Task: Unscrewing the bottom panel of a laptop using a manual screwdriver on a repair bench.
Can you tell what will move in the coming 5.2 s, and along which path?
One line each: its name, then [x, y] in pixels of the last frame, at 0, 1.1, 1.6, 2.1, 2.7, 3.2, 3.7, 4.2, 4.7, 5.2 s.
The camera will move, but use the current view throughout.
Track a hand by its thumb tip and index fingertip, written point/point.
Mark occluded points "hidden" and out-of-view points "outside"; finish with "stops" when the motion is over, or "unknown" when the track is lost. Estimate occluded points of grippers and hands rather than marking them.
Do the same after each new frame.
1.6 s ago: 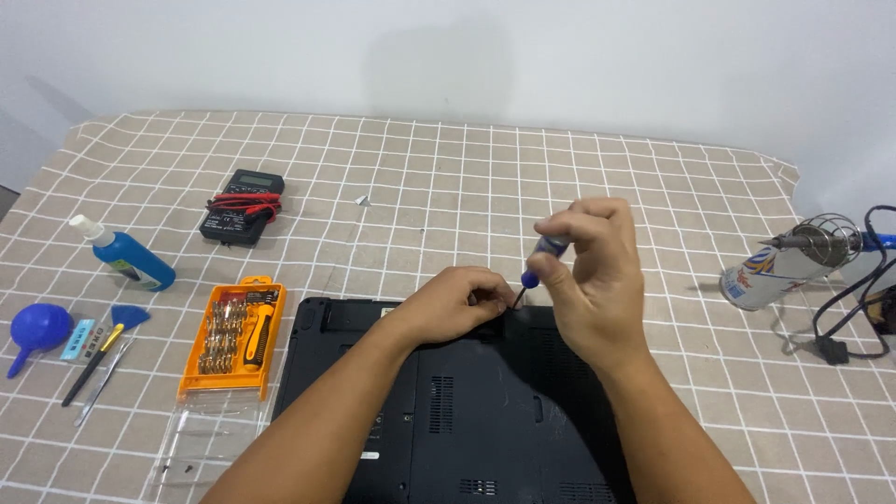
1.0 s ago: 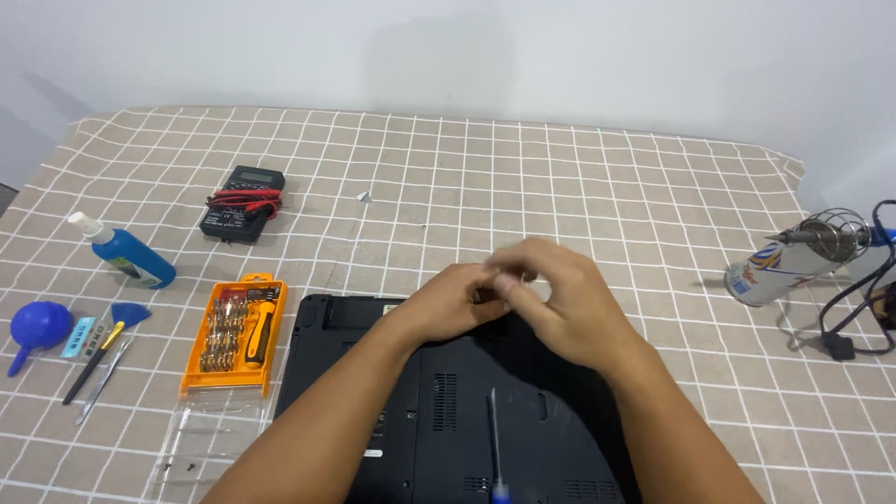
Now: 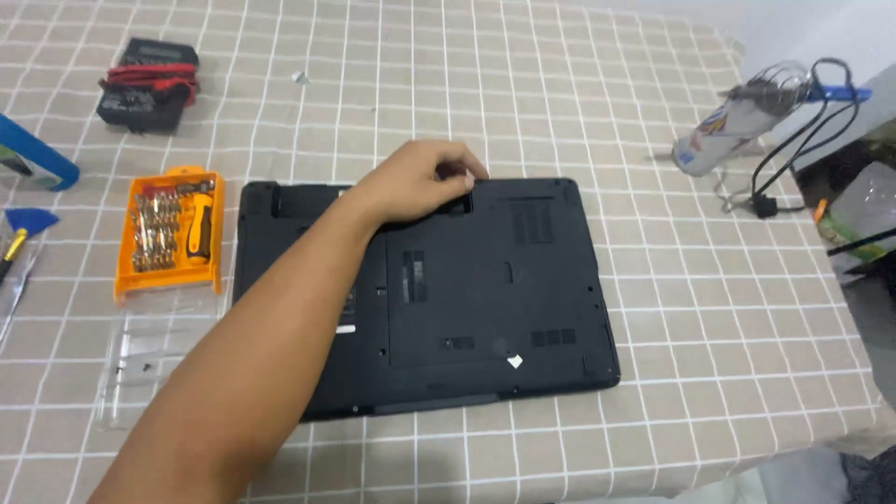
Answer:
blue-handled screwdriver: hidden [529, 111] [519, 110] [511, 106] [509, 100] [497, 103] [507, 102] [512, 105] [576, 107] [571, 103]
right hand: [516, 422]/[538, 414] [542, 91]/[591, 40] [533, 88]/[576, 36] [526, 88]/[556, 27] [539, 79]/[529, 22] [511, 81]/[525, 37] [548, 70]/[541, 28] [517, 79]/[552, 24] [637, 74]/[648, 21] [639, 75]/[651, 25]

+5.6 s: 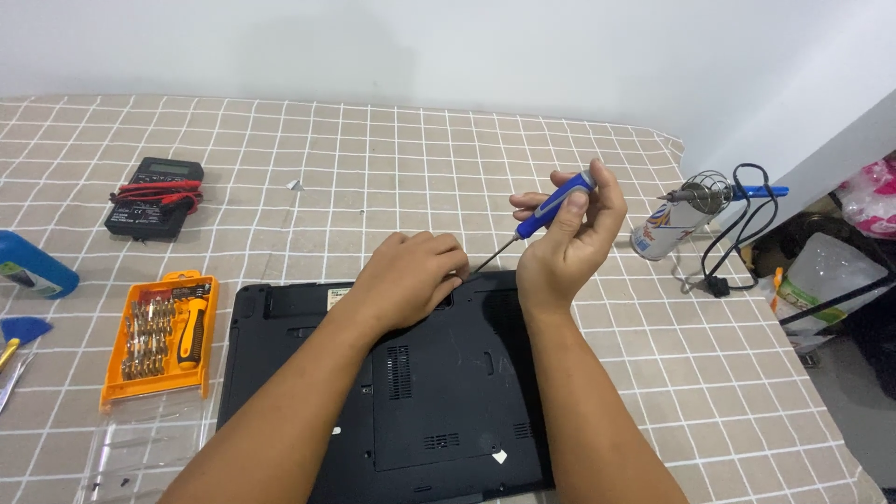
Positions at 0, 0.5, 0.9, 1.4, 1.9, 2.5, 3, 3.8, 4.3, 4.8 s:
blue-handled screwdriver: [531, 225] [536, 227] [535, 226] [546, 226] [552, 225] [553, 226] [554, 226] [544, 230] [547, 229] [577, 216]
left hand: [459, 281]/[461, 279] [460, 279]/[452, 269] [452, 284]/[455, 279] [455, 271]/[452, 263] [459, 268]/[450, 267] [447, 284]/[453, 276] [456, 274]/[450, 268] [306, 304]/[312, 303] [58, 490]/[62, 486] [69, 482]/[92, 476]
right hand: [585, 201]/[592, 165] [592, 201]/[597, 167] [593, 201]/[598, 168] [604, 198]/[612, 169] [609, 198]/[617, 171] [610, 199]/[618, 172] [612, 198]/[618, 171] [603, 199]/[611, 174] [586, 198]/[566, 193] [599, 208]/[589, 215]

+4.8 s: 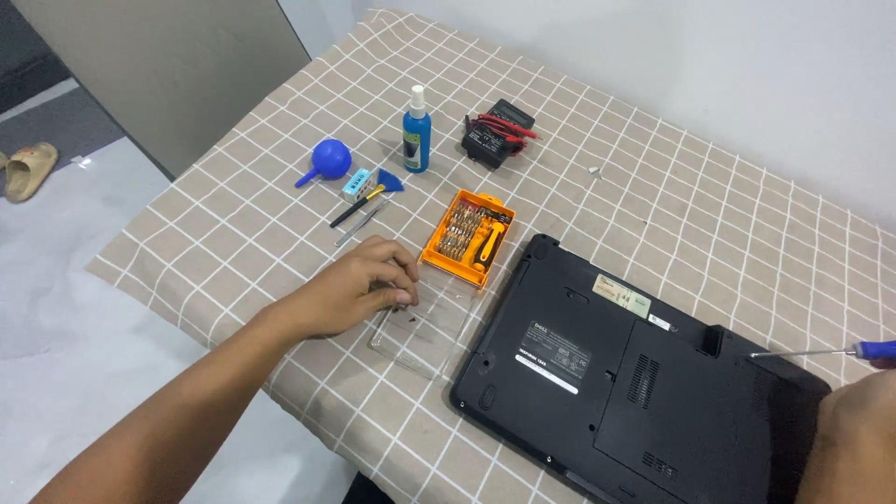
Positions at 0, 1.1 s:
left hand: [408, 299]/[418, 305] [406, 287]/[417, 286]
right hand: outside/[884, 358] outside

